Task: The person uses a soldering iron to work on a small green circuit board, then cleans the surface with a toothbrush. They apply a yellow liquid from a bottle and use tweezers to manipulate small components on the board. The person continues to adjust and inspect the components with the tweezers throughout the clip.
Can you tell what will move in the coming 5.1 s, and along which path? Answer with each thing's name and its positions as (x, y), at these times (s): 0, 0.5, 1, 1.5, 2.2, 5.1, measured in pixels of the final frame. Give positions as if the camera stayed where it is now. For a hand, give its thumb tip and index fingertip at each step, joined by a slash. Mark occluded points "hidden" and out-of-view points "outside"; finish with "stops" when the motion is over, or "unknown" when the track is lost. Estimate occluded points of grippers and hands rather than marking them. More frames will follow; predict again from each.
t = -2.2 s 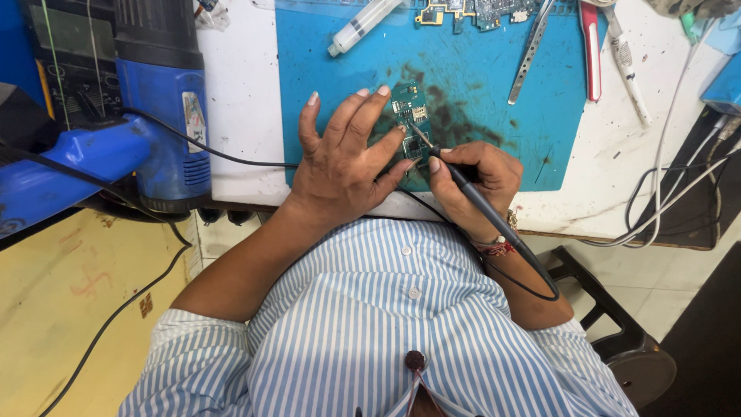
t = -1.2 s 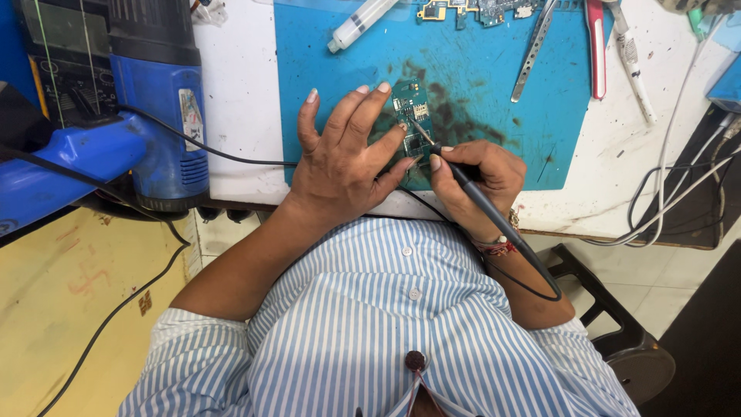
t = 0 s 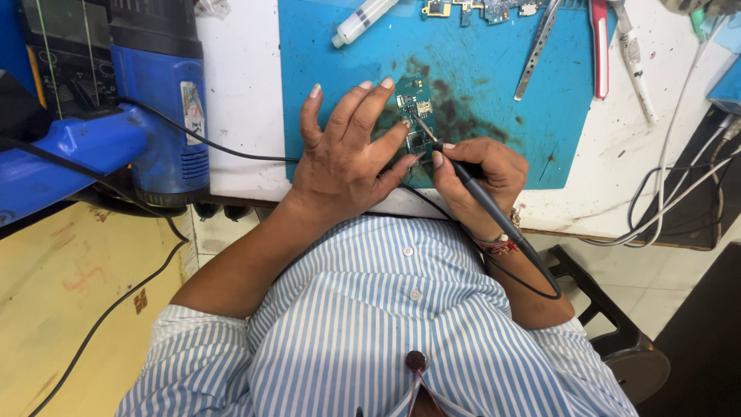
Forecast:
small green circuit board: (417, 116) (418, 115) (420, 115) (418, 114) (417, 115) (425, 161)
left hand: (411, 157)/(400, 127) (410, 158)/(400, 128) (411, 157)/(399, 129) (411, 158)/(398, 131) (411, 157)/(397, 132) (354, 217)/(345, 205)
right hand: (440, 154)/(448, 150) (442, 154)/(451, 151) (445, 155)/(453, 152) (441, 154)/(450, 150) (442, 157)/(451, 154) (298, 22)/(304, 1)

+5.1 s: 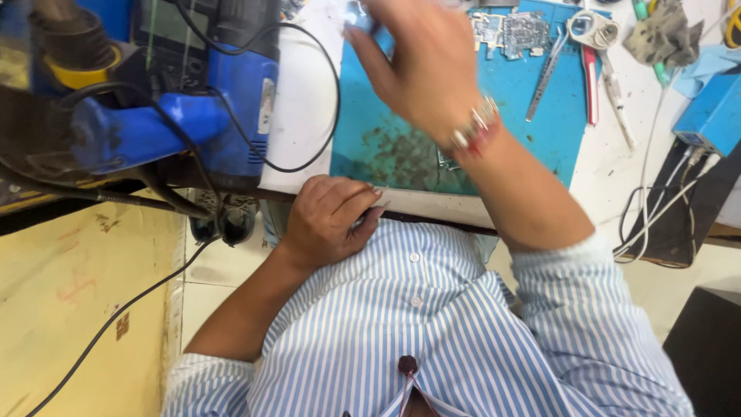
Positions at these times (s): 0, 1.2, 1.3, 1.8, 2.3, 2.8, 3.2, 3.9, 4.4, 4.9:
small green circuit board: (446, 156) (428, 129) (429, 131) (428, 125) (434, 123) (432, 128) (438, 120) (430, 119) stops
red and white toothbrush: (589, 70) (554, 98) (522, 123) (472, 150) (466, 148) (486, 133) (504, 136) (476, 144) (492, 125) (496, 107)
left hand: (380, 208)/(375, 193) (418, 152)/(415, 118) (416, 150)/(419, 117) (424, 147)/(413, 115) (429, 146)/(416, 116) (428, 153)/(414, 113) (433, 161)/(426, 83) stops
right hand: (358, 35)/(367, 19) (564, 113)/(558, 102) (523, 123)/(524, 112) (473, 172)/(465, 150) (469, 177)/(457, 144) (486, 146)/(483, 126) (486, 131)/(497, 113) (441, 141)/(430, 124) (455, 140)/(433, 123) (455, 131)/(433, 122)

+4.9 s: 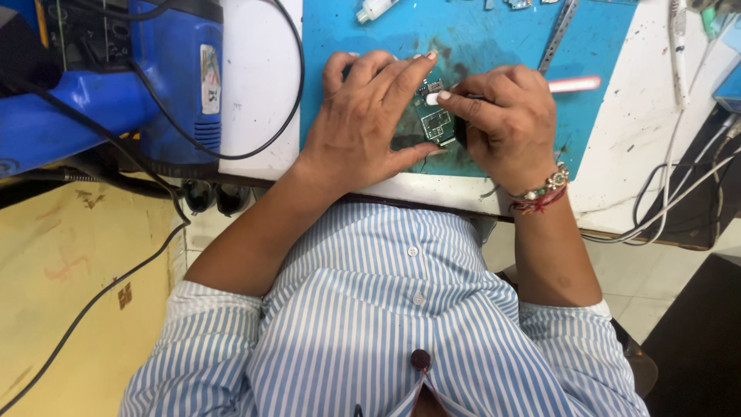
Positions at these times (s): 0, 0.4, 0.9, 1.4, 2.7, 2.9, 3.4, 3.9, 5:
red and white toothbrush: (514, 90) (508, 88) (490, 103) (655, 58) (653, 52) stops
metal tweezers: (558, 32) (558, 32) (558, 32) (558, 32) (645, 28) (587, 55) (478, 93) (499, 111) (479, 133)
left hand: (438, 152)/(429, 53) (438, 152)/(429, 52) (430, 151)/(427, 52) (437, 150)/(429, 49) (444, 153)/(427, 48) (445, 148)/(412, 43) (441, 144)/(413, 41) (436, 145)/(416, 41) (432, 142)/(422, 55)
right hand: (461, 111)/(436, 102) (465, 111)/(442, 102) (441, 132)/(422, 122) (572, 53)/(587, 50) (619, 9)/(620, 4) (561, 47)/(578, 31) (458, 91)/(466, 78) (476, 105)/(484, 96) (458, 122)/(463, 117)

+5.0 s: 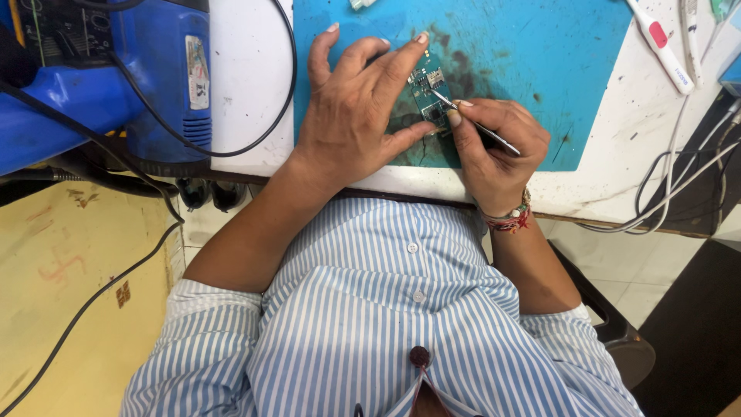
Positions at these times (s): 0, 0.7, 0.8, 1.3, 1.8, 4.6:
metal tweezers: (477, 124) (476, 128) (473, 126) (465, 134) (461, 136) (495, 127)
left hand: (429, 134)/(417, 43) (429, 132)/(417, 45) (430, 132)/(415, 45) (429, 130)/(414, 44) (427, 130)/(415, 44) (381, 61)/(366, 8)
right hand: (456, 113)/(461, 108) (456, 115)/(461, 110) (453, 118)/(460, 111) (446, 123)/(453, 119) (445, 124)/(450, 120) (474, 114)/(481, 110)

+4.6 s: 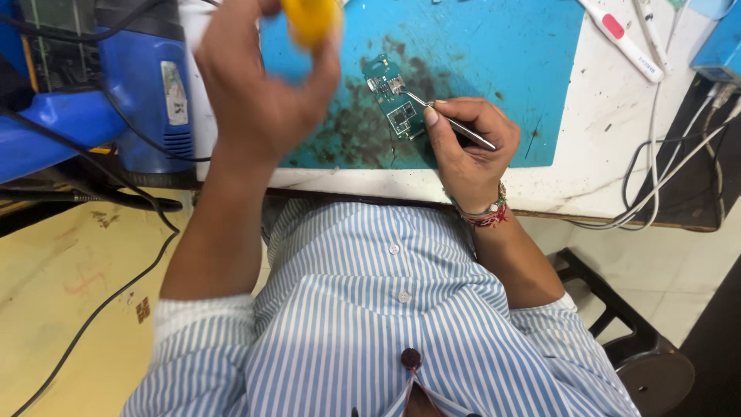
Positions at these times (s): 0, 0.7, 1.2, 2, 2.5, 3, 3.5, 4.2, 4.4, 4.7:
metal tweezers: (453, 123) (451, 120) (442, 122) (433, 126) stops
yellow squeeze bottle: (310, 16) (321, 109) (306, 95) (269, 20) (265, 11) stops
left hand: (330, 69)/(306, 22) (309, 121)/(321, 97) (300, 118)/(296, 74) (291, 29)/(264, 9) (374, 117)/(342, 65) (393, 134)/(372, 69) stops
right hand: (433, 114)/(439, 109) (433, 112)/(439, 107) (423, 114)/(429, 110) (415, 117)/(418, 111) stops

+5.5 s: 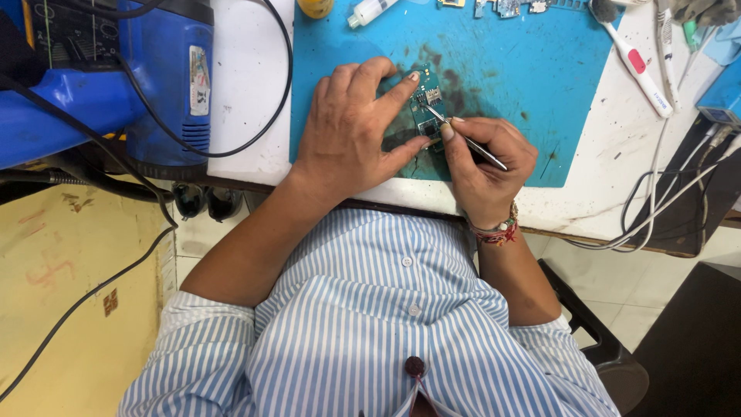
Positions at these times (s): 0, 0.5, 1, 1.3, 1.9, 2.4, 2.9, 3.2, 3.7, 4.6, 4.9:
metal tweezers: (467, 139) (471, 139) (470, 137) (471, 137) (470, 136) (470, 143) (488, 144) (483, 132) (466, 138) (475, 139) (471, 142)
left hand: (422, 145)/(409, 78) (424, 145)/(410, 78) (424, 145)/(409, 78) (424, 145)/(411, 78) (423, 145)/(408, 78) (424, 142)/(416, 89) (418, 125)/(395, 122) (412, 118)/(400, 110) (409, 116)/(403, 102) (424, 144)/(407, 86) (424, 148)/(408, 87)
right hand: (451, 129)/(456, 125) (454, 129)/(459, 123) (454, 127)/(460, 123) (456, 126)/(461, 122) (455, 127)/(460, 123) (453, 134)/(458, 128) (477, 133)/(484, 125) (470, 130)/(483, 116) (451, 137)/(460, 124) (462, 128)/(468, 126) (457, 132)/(463, 128)

